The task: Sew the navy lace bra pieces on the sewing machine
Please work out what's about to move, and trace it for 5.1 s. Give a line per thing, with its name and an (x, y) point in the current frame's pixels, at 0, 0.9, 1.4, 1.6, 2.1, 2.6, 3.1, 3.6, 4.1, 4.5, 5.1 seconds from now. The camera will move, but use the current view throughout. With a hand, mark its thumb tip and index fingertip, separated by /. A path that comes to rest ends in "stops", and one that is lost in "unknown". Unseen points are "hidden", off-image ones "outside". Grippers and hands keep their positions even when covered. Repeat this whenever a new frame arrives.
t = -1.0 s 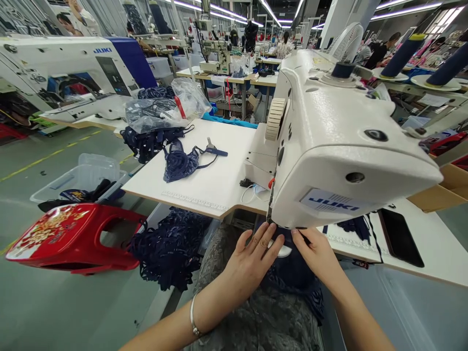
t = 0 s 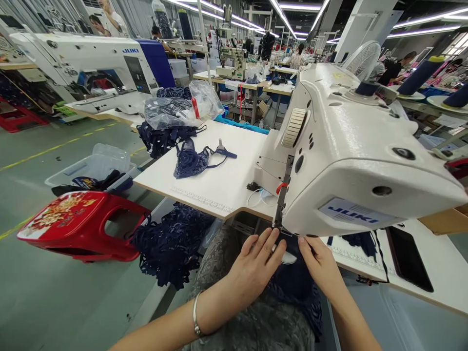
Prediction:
navy lace bra piece: (295, 278) (289, 273) (300, 283) (297, 280) (296, 279) (293, 276) (303, 281) (304, 288) (307, 286) (300, 282) (303, 281)
navy bra strap with slider: hidden hidden hidden hidden hidden hidden hidden (361, 232) (311, 244) (313, 240) (317, 239)
left hand: (276, 261)/(285, 245) (234, 226)/(241, 223) (276, 265)/(292, 253) (273, 259)/(288, 246) (274, 257)/(288, 244) (267, 249)/(284, 240) (270, 252)/(289, 242) (277, 278)/(287, 265) (290, 266)/(295, 256) (280, 264)/(291, 259) (285, 271)/(297, 265)
right hand: (299, 239)/(297, 246) (305, 255)/(302, 257) (303, 237)/(302, 239) (301, 234)/(301, 234) (301, 234)/(298, 234) (300, 231)/(296, 232) (341, 218)/(341, 221) (362, 230)/(355, 234) (319, 231)/(310, 241) (311, 236)/(310, 234) (302, 240)/(304, 242)

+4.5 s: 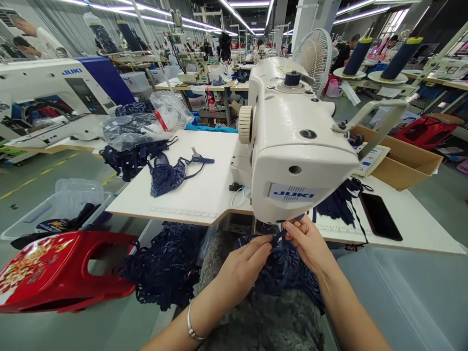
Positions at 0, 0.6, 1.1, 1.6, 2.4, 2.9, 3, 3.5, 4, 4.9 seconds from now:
left hand: (264, 255)/(273, 248) (269, 261)/(280, 252) (267, 262)/(279, 252) (270, 260)/(280, 248) (274, 265)/(281, 245) (272, 265)/(280, 242) (274, 263)/(280, 241) (278, 253)/(277, 235) (278, 253)/(277, 234) (280, 248)/(273, 230)
right hand: (287, 222)/(288, 220) (281, 227)/(285, 229) (279, 224)/(282, 225) (279, 223)/(280, 224) (278, 221)/(278, 221) (280, 222)/(279, 225) (280, 221)/(278, 225) (277, 213)/(274, 211) (277, 213)/(276, 213) (281, 216)/(272, 220)

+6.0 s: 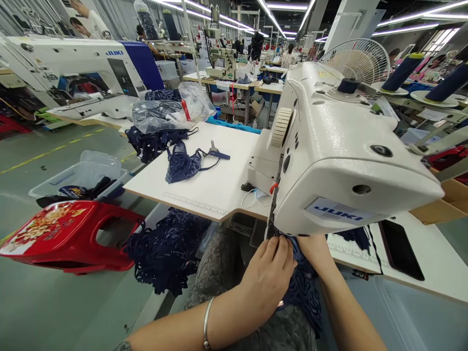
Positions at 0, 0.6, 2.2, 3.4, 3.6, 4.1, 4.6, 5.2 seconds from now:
navy lace bra piece: (302, 283) (304, 284) (285, 288) (285, 294) (290, 289) (292, 291) (297, 292) (306, 301)
navy bra strap with slider: hidden hidden (393, 302) (289, 271) (290, 273) (291, 274) (297, 273) (300, 276)
left hand: (294, 260)/(291, 240) (291, 258)/(289, 241) (203, 221)/(204, 224) (276, 267)/(278, 271) (282, 273)/(287, 280) (279, 271)/(287, 277) (286, 283)/(293, 293) (291, 284)/(289, 282)

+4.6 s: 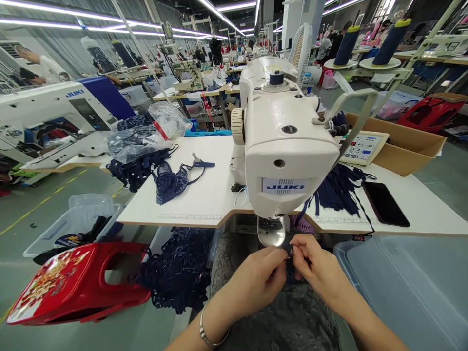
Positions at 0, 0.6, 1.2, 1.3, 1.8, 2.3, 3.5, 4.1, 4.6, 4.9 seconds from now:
navy lace bra piece: (291, 268) (297, 273) (287, 265) (285, 265) (286, 269) (280, 262) (290, 259) (287, 264) (283, 266) (284, 268)
navy bra strap with slider: (288, 252) (289, 253) (307, 246) (308, 250) (311, 254) (287, 226) (285, 219) (289, 227) (301, 241) (310, 254)
left hand: (279, 263)/(287, 270) (282, 262)/(280, 261) (281, 256)/(282, 258) (279, 256)/(281, 259) (281, 259)/(280, 263) (274, 249)/(268, 246) (268, 251)/(280, 242) (282, 251)/(282, 233) (276, 247)/(279, 247) (276, 247)/(280, 250)
right hand: (293, 250)/(288, 250) (293, 244)/(292, 244) (291, 253)/(290, 253) (292, 253)/(290, 255) (292, 257)/(291, 258) (280, 236)/(278, 237) (282, 216)/(283, 218) (284, 236)/(283, 244) (288, 249)/(284, 256) (289, 254)/(285, 261)

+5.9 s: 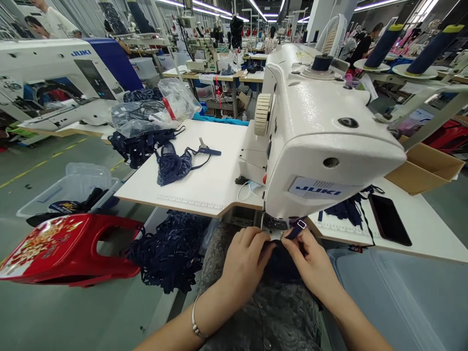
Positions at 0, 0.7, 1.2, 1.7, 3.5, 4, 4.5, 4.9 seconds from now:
navy lace bra piece: (283, 263) (290, 262) (295, 265) (297, 263) (285, 232) (214, 266) hidden hidden
navy bra strap with slider: (296, 230) (288, 226) hidden hidden hidden (210, 214) hidden hidden
navy lace bra piece: hidden hidden hidden hidden (341, 293) (341, 293) (269, 289) (258, 300)
left hand: (273, 245)/(272, 241) (273, 255)/(285, 244) (281, 247)/(283, 234) (282, 245)/(283, 228) (282, 240)/(287, 227) (193, 244)/(195, 241) (227, 246)/(226, 241) (274, 268)/(266, 268)
right hand: (286, 239)/(286, 243) (282, 227)/(285, 219) (287, 210)/(282, 203) (284, 205)/(278, 203) unknown

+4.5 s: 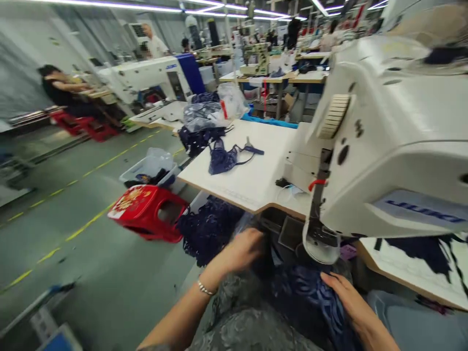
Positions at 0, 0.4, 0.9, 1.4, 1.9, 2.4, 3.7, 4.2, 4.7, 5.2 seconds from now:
navy lace bra piece: (314, 297) (308, 303) (339, 280) hidden (412, 282) (380, 271) (358, 263) (370, 275) (375, 269) (368, 265)
left hand: (265, 241)/(263, 236) (310, 280)/(300, 276) (311, 286)/(308, 282) (313, 244)/(306, 251) (318, 255)/(334, 250) (317, 246)/(328, 236) (315, 244)/(323, 235) (349, 278)/(331, 240) (322, 263)/(332, 247) (319, 256)/(329, 242)
right hand: (321, 270)/(320, 276) (319, 266)/(319, 275) (326, 261)/(317, 266) (339, 266)/(319, 254) (341, 240)/(334, 238) (338, 228)/(337, 231) (335, 232)/(341, 244) (339, 230)/(348, 241) (338, 233)/(340, 233) (339, 230)/(339, 230)

